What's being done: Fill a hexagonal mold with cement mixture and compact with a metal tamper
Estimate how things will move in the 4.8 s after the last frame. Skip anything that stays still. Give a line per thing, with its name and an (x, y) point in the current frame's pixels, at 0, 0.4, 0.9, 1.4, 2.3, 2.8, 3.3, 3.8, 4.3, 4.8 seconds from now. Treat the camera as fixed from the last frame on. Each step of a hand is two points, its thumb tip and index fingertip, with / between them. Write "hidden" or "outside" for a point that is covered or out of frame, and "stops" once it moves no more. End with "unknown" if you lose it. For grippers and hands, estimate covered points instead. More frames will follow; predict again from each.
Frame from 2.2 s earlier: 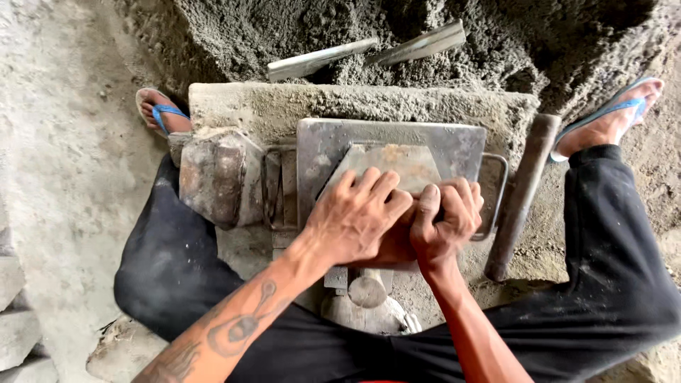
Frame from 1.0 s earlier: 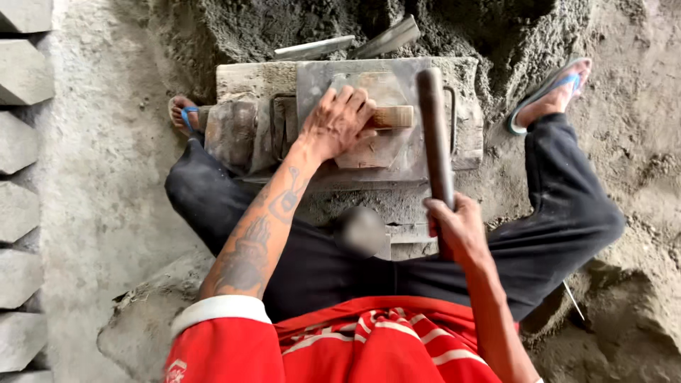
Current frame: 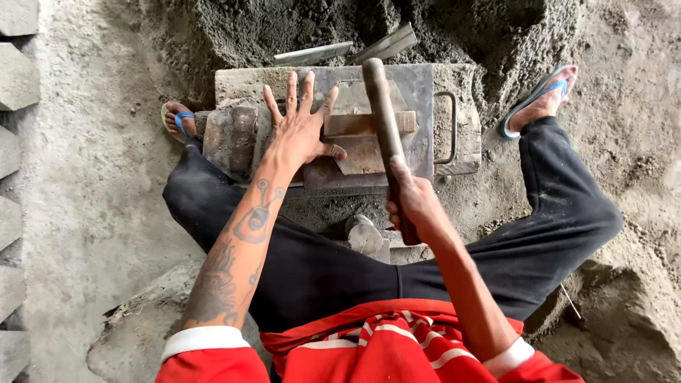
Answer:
thick metal rod: (390, 149) (417, 166) (401, 171) (376, 138) (425, 177) (414, 168) (373, 155) (411, 157) (418, 147) (391, 142)
right hand: (396, 160)/(391, 197) (422, 184)/(415, 226) (406, 192)/(399, 228) (378, 166)/(370, 195) (426, 194)/(421, 238) (419, 185)/(404, 218) (377, 160)/(372, 189) (409, 171)/(403, 205) (418, 143)/(397, 179) (393, 166)/(388, 192)

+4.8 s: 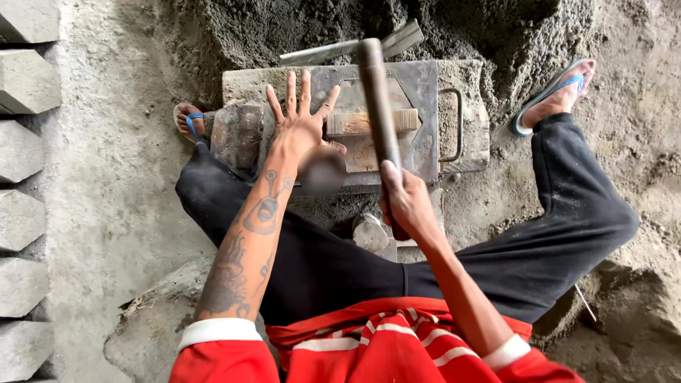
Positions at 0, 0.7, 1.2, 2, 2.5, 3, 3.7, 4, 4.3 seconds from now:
hexagonal tamper plate with wooden handle: (367, 123) (367, 123) (370, 123) (333, 101) (120, 328) (189, 348) (178, 339) stops
thick metal rod: (385, 138) (447, 149) (441, 146) stops
left hand: (351, 153)/(337, 86) (373, 145)/(371, 93) (373, 136)/(367, 95) (319, 124)/(315, 99) (140, 327)/(109, 335) (193, 352)/(185, 353) (294, 190)/(300, 186) (583, 212)/(582, 207) (619, 278)/(613, 274)
right hand: (390, 163)/(386, 190) (447, 158)/(434, 193) (435, 163)/(436, 180) (375, 119)/(371, 71) (136, 325)/(111, 312) (207, 340)/(189, 326) (322, 177)/(307, 167) (599, 222)/(583, 203) (642, 330)/(634, 323)

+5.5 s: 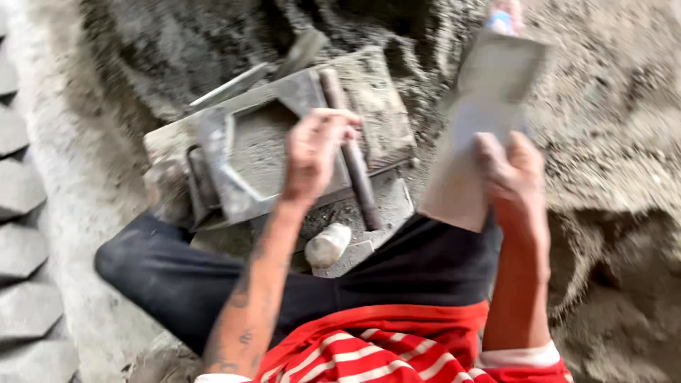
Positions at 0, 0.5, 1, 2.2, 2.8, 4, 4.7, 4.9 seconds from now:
flat rectangular metal scraper: (481, 130) (323, 77) (277, 65) (284, 140) (276, 62) (570, 214) (511, 258) (474, 268)
left hand: (344, 122)/(355, 123) (148, 140)/(164, 140) (172, 133)/(188, 134) (144, 129)/(165, 129) (150, 128)/(169, 128) (585, 146)/(589, 156) (509, 207)/(501, 210) (509, 212)/(498, 215)
right hand: (493, 131)/(485, 120) (317, 65)/(333, 69) (278, 69)/(287, 58) (282, 143)/(298, 155) (298, 85)/(303, 96) (582, 214)/(578, 208) (502, 266)/(499, 262) (467, 275)/(466, 274)

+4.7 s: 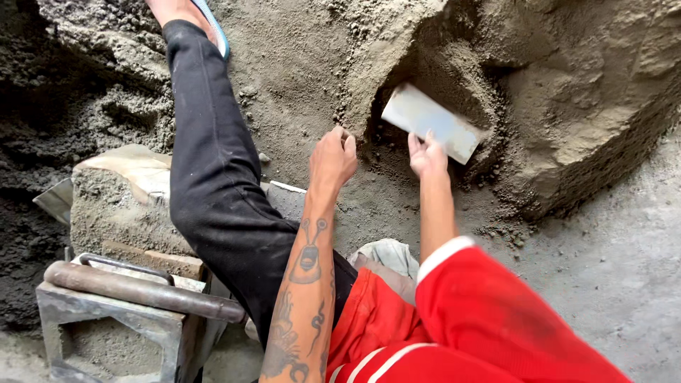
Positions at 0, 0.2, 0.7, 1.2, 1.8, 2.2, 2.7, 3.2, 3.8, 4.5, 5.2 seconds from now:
flat rectangular metal scraper: (432, 123) (412, 165) (420, 134) (437, 119) (225, 185) (109, 312) outside outside (116, 324) (35, 328) (121, 369)
left hand: (351, 139)/(351, 145) (356, 142)/(354, 149) (363, 145)/(361, 150) (325, 111)/(333, 104) outside outside outside outside outside outside outside
right hand: (434, 135)/(430, 131) (414, 174)/(415, 170) (421, 141)/(423, 139) (435, 134)/(439, 134) (236, 214)/(235, 200) (121, 338)/(111, 328) outside/(16, 369) outside (112, 344)/(143, 325) (33, 357)/(61, 336) (98, 378)/(120, 367)

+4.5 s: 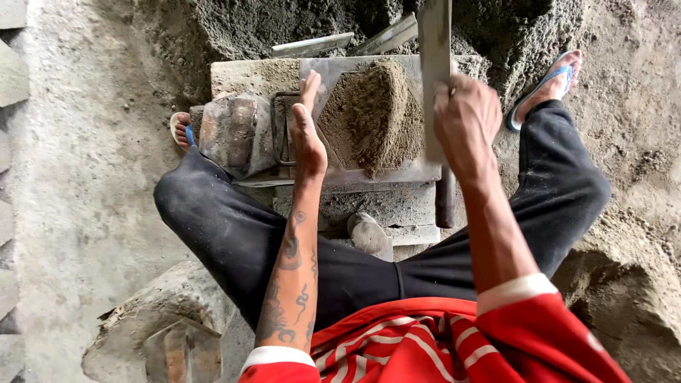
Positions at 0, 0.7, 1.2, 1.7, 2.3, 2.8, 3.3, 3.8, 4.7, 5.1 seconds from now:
flat rectangular metal scraper: (435, 74) (364, 137) (460, 134) (444, 122) (481, 138) (614, 277) (577, 284) (562, 283) stops
left hand: (299, 110)/(321, 76) (216, 123)/(233, 63) (336, 105)/(336, 71) (340, 101)/(329, 68) (485, 93)/(482, 50) outside/(673, 235) (569, 230)/(538, 244) (524, 256)/(518, 237) (326, 114)/(319, 92) (298, 113)/(274, 80)
right hand: (433, 82)/(433, 95) (386, 128)/(384, 141) (469, 136)/(469, 162) (454, 123)/(458, 152) (482, 151)/(461, 160) (606, 288)/(587, 303) (573, 287)/(559, 294) (511, 274)/(513, 277) (437, 143)/(432, 135) (439, 118)/(445, 100)

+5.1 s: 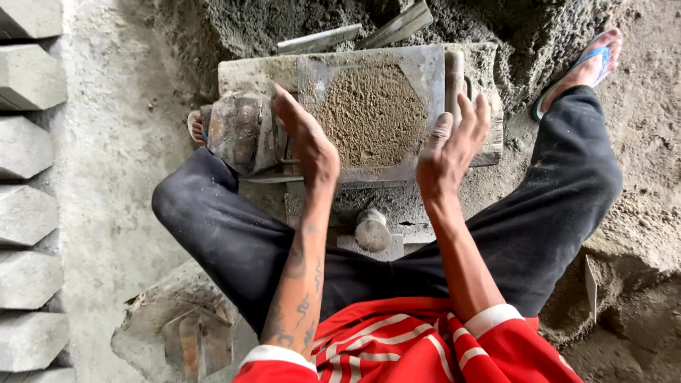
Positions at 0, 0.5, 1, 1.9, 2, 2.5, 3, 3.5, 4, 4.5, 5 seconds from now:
left hand: (297, 114)/(275, 81) (308, 107)/(292, 73) (330, 102)/(312, 65) (327, 107)/(303, 76) (350, 112)/(313, 85) (274, 88)/(236, 57) (272, 93)/(247, 66) (287, 86)/(264, 61) (322, 95)/(299, 61) (335, 94)/(338, 54) (343, 76)/(358, 42)
right hand: (444, 115)/(452, 96) (429, 89)/(447, 44) (398, 74)/(386, 38) (457, 87)/(453, 48) (451, 95)/(448, 56) (364, 157)/(382, 96) (336, 172)/(379, 100) (360, 175)/(390, 102) (379, 137)/(426, 85) (447, 92)/(444, 46) (443, 99)/(440, 55)

